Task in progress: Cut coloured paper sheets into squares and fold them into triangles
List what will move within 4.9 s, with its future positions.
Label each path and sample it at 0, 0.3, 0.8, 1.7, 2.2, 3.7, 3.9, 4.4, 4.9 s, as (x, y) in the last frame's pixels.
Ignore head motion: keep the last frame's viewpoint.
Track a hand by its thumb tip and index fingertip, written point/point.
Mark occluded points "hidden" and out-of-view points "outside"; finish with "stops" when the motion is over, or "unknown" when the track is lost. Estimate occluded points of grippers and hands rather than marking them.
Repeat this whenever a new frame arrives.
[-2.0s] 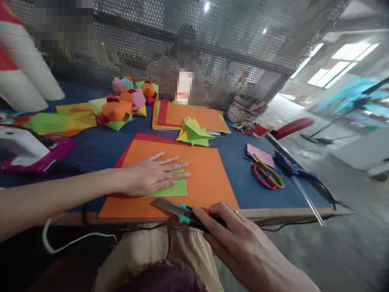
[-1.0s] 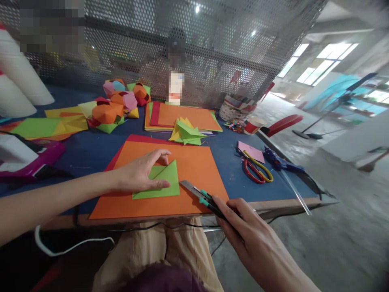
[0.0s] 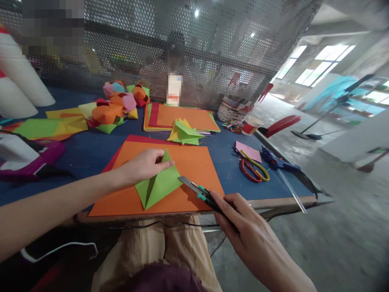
teal and black utility knife: (208, 198) (211, 189) (197, 196) (185, 208) (181, 212) (224, 163) (234, 170) stops
left hand: (179, 164)/(164, 168) (177, 159)/(166, 166) (175, 162)/(166, 167) (167, 185)/(178, 172) unknown
right hand: (218, 213)/(208, 193) (219, 206)/(212, 185) (208, 211)/(199, 191) (198, 221)/(184, 203) (194, 225)/(181, 205) (218, 170)/(212, 161) (182, 177)/(184, 167) (167, 182)/(165, 161) (162, 177)/(164, 167)

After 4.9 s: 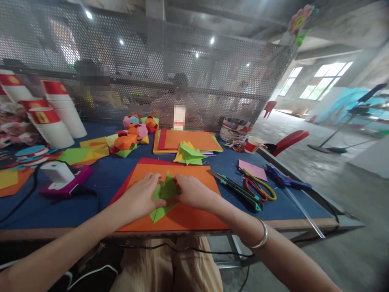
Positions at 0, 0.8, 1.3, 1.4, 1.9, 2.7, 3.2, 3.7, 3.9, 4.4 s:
green paper folded into a triangle: (167, 195) (179, 193) (178, 193) (178, 193) (179, 183) (179, 183) (177, 180) (173, 184) stops
green paper offcut: (155, 203) (154, 205) (129, 186) (119, 179) (85, 154) stops
left hand: (163, 199)/(162, 181) (168, 189)/(166, 180) unknown
right hand: (169, 196)/(171, 187) (178, 193)/(179, 189) (178, 191)/(177, 185) (178, 188)/(177, 184) (177, 183)/(182, 181) (181, 181)/(183, 178) (181, 180)/(181, 176) (184, 178)/(184, 167) (187, 183)/(182, 165) (187, 188)/(173, 190)

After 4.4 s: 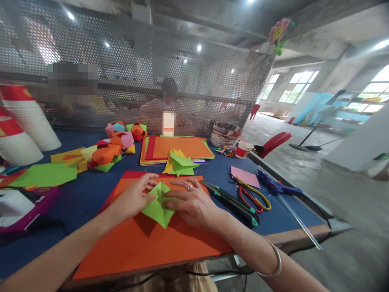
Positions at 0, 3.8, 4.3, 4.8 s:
green paper folded into a triangle: (159, 204) (164, 219) (168, 219) (169, 218)
right hand: (177, 207)/(162, 210) (180, 211)/(178, 220) (182, 220)/(190, 203) (174, 227)/(196, 200)

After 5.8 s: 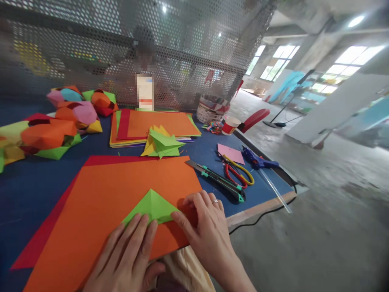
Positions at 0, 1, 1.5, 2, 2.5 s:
green paper folded into a triangle: (151, 208) (145, 213) (146, 210) (143, 216) (143, 208)
left hand: (160, 259)/(153, 223) (156, 264)/(153, 227) (155, 267)/(149, 228) (113, 278)/(109, 242) (115, 270)/(100, 242)
right hand: (174, 209)/(183, 211) (174, 210)/(166, 195) (163, 208)/(164, 185) (183, 206)/(175, 197) (174, 204)/(178, 214)

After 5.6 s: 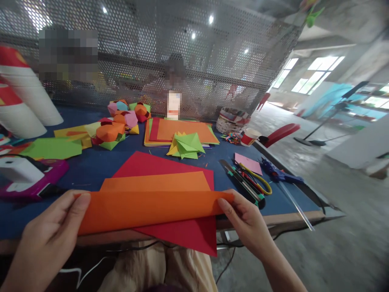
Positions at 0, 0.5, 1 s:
right hand: (219, 198)/(214, 205) (227, 200)/(223, 210) (211, 195)/(218, 206)

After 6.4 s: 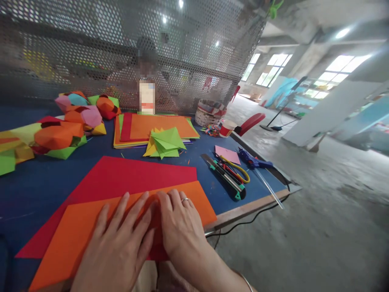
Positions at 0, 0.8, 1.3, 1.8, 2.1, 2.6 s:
large orange paper sheet: (129, 224) (135, 223) (137, 221) (136, 216) (138, 210) (136, 211)
left hand: (140, 240)/(154, 209) (161, 240)/(156, 203) (158, 237)/(157, 204) (146, 229)/(155, 200) (150, 225)/(154, 197) (147, 223)/(154, 196)
right hand: (167, 213)/(158, 200) (181, 237)/(168, 224) (182, 227)/(166, 218) (185, 217)/(164, 208) (184, 213)/(163, 204) (172, 210)/(162, 210)

